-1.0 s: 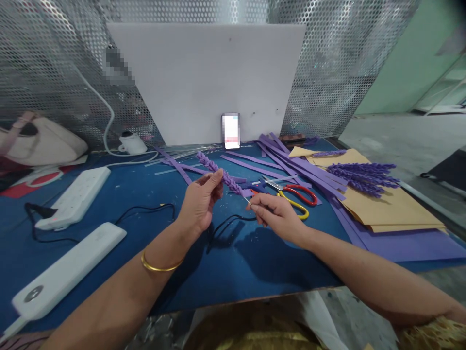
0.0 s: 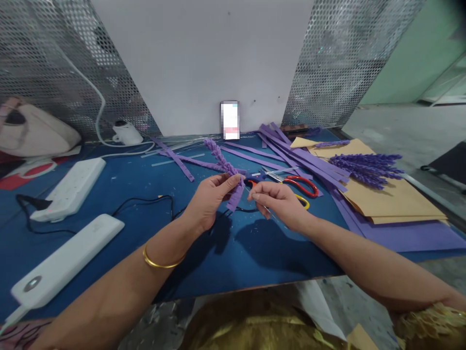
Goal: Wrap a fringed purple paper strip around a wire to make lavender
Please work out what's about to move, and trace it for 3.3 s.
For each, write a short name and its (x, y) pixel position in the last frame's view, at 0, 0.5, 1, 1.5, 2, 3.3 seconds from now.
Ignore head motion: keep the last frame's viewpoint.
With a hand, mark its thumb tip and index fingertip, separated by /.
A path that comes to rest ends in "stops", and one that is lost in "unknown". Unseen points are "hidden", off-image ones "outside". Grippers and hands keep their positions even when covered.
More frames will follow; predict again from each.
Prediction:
purple paper lavender sprig on wire: (229, 170) (230, 173) (226, 173) (222, 169) (214, 164) (207, 160)
blue hot glue gun: (254, 178) (254, 178) (258, 179) (271, 157) (299, 159) (262, 191)
left hand: (245, 176)/(242, 181) (247, 177)/(245, 184) (242, 173)/(240, 181) (237, 170)/(238, 177) (230, 165)/(231, 171) (230, 161)/(230, 168)
right hand: (252, 196)/(251, 202) (252, 195)/(251, 203) (260, 183)/(272, 186) (271, 168)/(275, 169) (286, 161)/(279, 166) (254, 204)/(262, 205)

